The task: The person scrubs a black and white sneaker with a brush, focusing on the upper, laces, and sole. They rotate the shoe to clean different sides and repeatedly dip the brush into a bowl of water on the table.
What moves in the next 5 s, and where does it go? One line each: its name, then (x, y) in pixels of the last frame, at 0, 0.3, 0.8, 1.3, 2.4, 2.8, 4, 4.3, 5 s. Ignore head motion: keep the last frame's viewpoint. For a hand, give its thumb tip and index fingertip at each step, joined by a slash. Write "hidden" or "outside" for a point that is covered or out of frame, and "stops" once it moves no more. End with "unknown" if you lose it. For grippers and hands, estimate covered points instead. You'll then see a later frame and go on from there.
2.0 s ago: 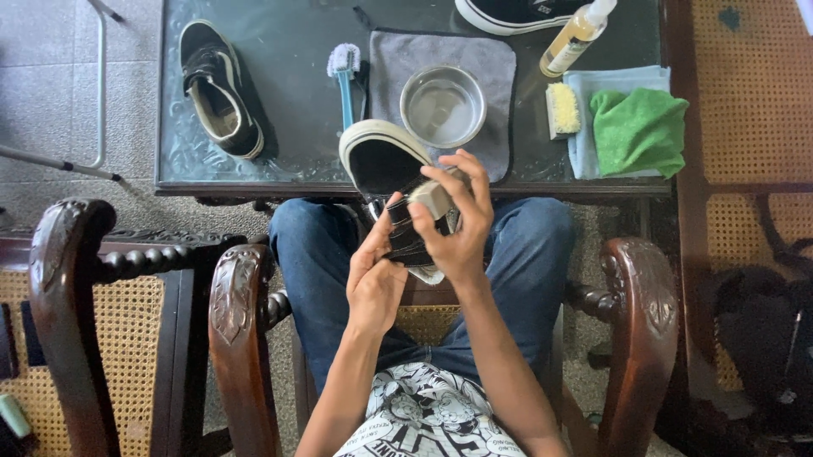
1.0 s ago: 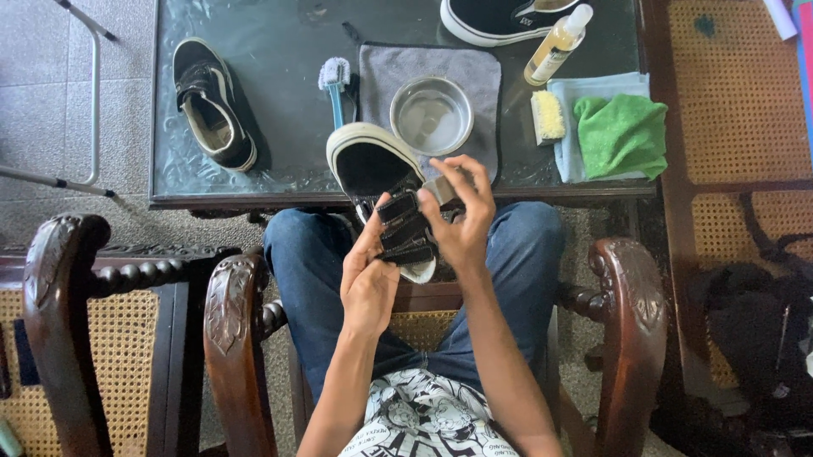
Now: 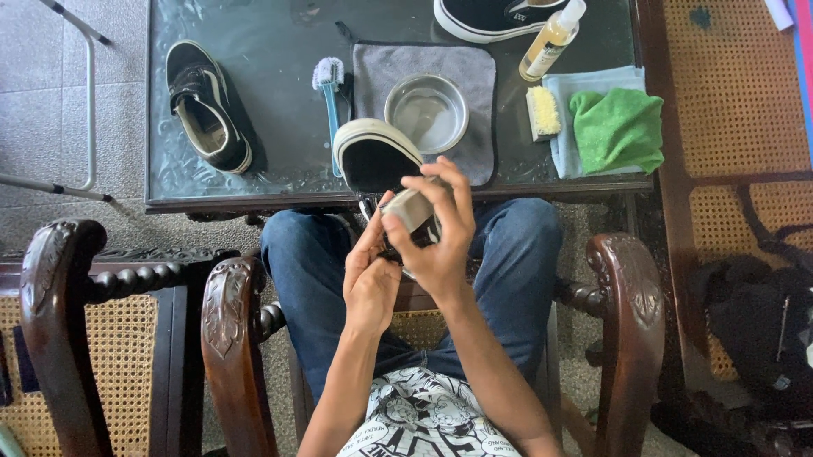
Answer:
black and white sneaker with velcro straps: (385, 193) (383, 198) (392, 201) (387, 200) (392, 198) (408, 179) (412, 255) (410, 254) (410, 246)
wooden block brush with pale bristles: (410, 208) (440, 189) (450, 189) (443, 190) (464, 235) (460, 229) (438, 195) (424, 218) (430, 203)
left hand: (394, 273)/(382, 201) (396, 270)/(382, 199) (397, 268)/(385, 195) (393, 272)/(382, 197) (370, 241)/(358, 180) (401, 228)/(406, 208) (346, 234)/(404, 220) (352, 234)/(405, 214) (348, 227)/(403, 206)
right hand: (384, 215)/(404, 181) (418, 186)/(432, 167) (426, 189)/(442, 169) (418, 192)/(433, 171) (442, 252)/(436, 217) (439, 239)/(443, 219) (440, 210)/(419, 183) (420, 239)/(407, 199) (415, 220)/(414, 180)

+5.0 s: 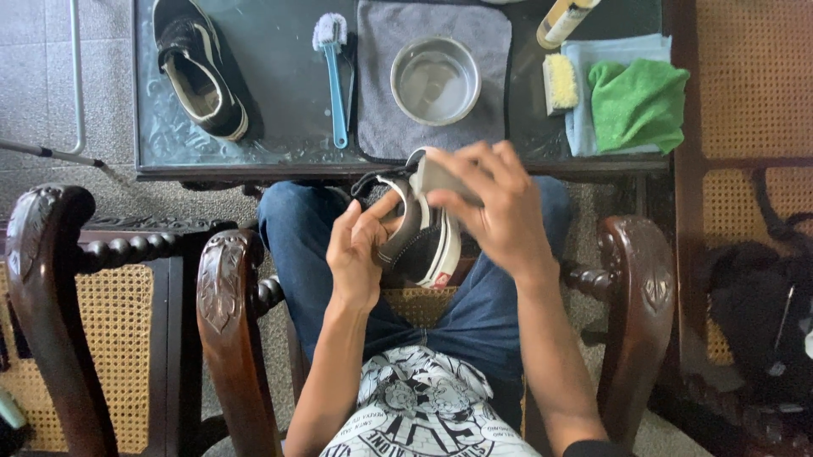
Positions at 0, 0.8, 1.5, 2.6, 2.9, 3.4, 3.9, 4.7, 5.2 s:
black and white sneaker with velcro straps: (417, 226) (420, 234) (424, 229) (421, 200) (397, 185) (404, 185) (408, 188) (407, 170) (453, 210)
wooden block brush with pale bristles: (442, 182) (417, 202) (439, 155) (452, 220) (469, 200) (458, 179) (481, 182) (512, 184) (592, 173)
left hand: (351, 204)/(410, 183) (382, 209)/(414, 188) (388, 274)/(408, 196) (366, 202)/(383, 188) (360, 208)/(365, 197) (361, 220)/(380, 206) (357, 233)/(390, 217) (423, 278)/(392, 291) (409, 296)/(418, 296)
right hand: (426, 200)/(425, 155) (419, 216)/(404, 174) (428, 172)/(425, 129) (438, 230)/(475, 203) (463, 212)/(491, 185) (453, 194)/(480, 167) (478, 185)/(507, 168) (535, 180)/(512, 161) (534, 168)/(566, 169)

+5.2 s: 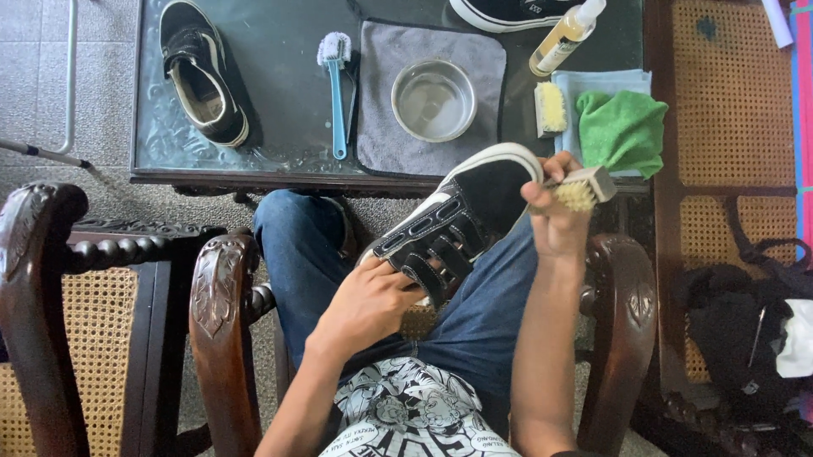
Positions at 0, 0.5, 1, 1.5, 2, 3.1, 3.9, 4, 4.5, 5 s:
black and white sneaker with velcro straps: (451, 221) (441, 216) (428, 224) (399, 211) (377, 210) (388, 215) (364, 191) (365, 185) (357, 190) (366, 199)
wooden block brush with pale bristles: (583, 190) (553, 200) (532, 205) (460, 272) (454, 266) (393, 264) (393, 241) (396, 228) (388, 258) (404, 218)
left hand: (405, 303)/(414, 304) (369, 249)/(389, 245) (392, 243)/(405, 232) (403, 247)/(394, 230) (388, 233)/(370, 234) (386, 239)/(390, 243) (334, 234)/(365, 205) (320, 243)/(362, 203) (303, 264)/(355, 211) (379, 248)/(386, 284)
right hand: (529, 183)/(559, 186) (488, 173)/(532, 191) (472, 189)/(514, 198) (416, 250)/(451, 260) (424, 234)/(453, 253) (400, 288)/(402, 242) (399, 260)/(401, 233) (399, 246)/(399, 219) (391, 275)/(390, 242) (394, 231)/(426, 197)

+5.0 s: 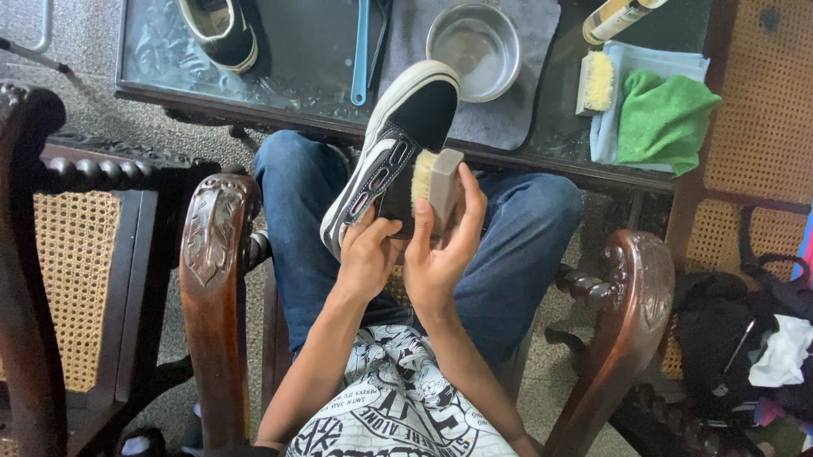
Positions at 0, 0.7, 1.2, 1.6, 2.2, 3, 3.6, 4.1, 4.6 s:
black and white sneaker with velcro straps: (391, 157) (399, 177) (433, 180) (459, 179) (446, 159) (413, 154) (416, 134) (432, 127) (423, 128)
wooden block brush with pale bristles: (437, 187) (430, 195) (417, 234) (420, 227) (415, 231) (441, 227) (452, 177) (475, 171) (472, 186)
left hand: (398, 215)/(401, 255) (410, 224)/(414, 189) (402, 231)/(424, 190) (399, 223)/(432, 193) (376, 203)/(431, 189) (380, 239)/(420, 183) (355, 202)/(396, 154) (399, 182)/(440, 158) (409, 175)/(418, 155)
right hand: (423, 200)/(467, 167) (433, 213)/(433, 181) (438, 226)/(400, 224) (435, 241)/(421, 211) (422, 246)/(419, 217) (435, 233)/(454, 194) (441, 185)/(472, 146) (471, 180)/(507, 142) (457, 201)/(477, 163)

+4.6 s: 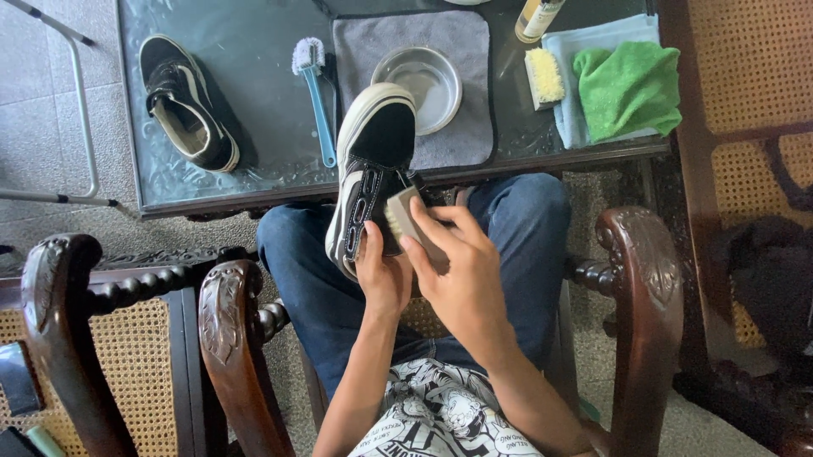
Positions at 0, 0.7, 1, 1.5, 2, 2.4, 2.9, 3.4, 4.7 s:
black and white sneaker with velcro straps: (372, 178) (378, 145) (381, 123) (376, 128) (367, 131) (358, 121) (362, 147) (350, 202) (364, 206)
wooden block brush with pale bristles: (412, 222) (425, 163) (423, 149) (425, 146) (411, 167) (408, 168) (484, 134) (422, 119) (409, 188)
left hand: (371, 223)/(377, 202) (366, 190)/(398, 157) (357, 173)/(394, 141) (372, 160)/(410, 130) (357, 160)/(394, 133) (342, 156)/(381, 123) (355, 179)/(346, 167) (373, 189)/(384, 181) (344, 213)/(351, 200)
right hand: (403, 239)/(408, 201) (412, 176)/(428, 139) (419, 158)/(434, 119) (416, 156)/(430, 118) (407, 175)/(416, 140) (406, 176)/(409, 140) (481, 167)/(512, 115) (431, 157)/(435, 118) (410, 210)/(407, 185)

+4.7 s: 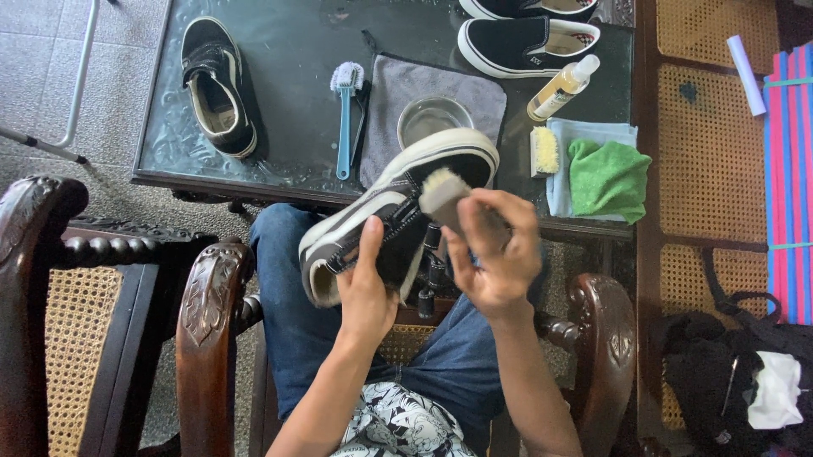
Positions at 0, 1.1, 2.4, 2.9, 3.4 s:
black and white sneaker with velcro straps: (396, 216) (398, 239) (421, 259) (398, 208) (394, 116)
wooden block brush with pale bristles: (457, 207) (442, 239) (466, 248) (511, 183) (435, 66)
left hand: (384, 216)/(379, 209) (351, 231)/(369, 229) (376, 255)/(391, 239) (354, 211)/(367, 202) (372, 101)/(384, 106)
right hand: (448, 226)/(462, 202) (438, 256)/(425, 249) (473, 265)/(459, 248) (518, 197)/(526, 155) (434, 88)/(427, 58)

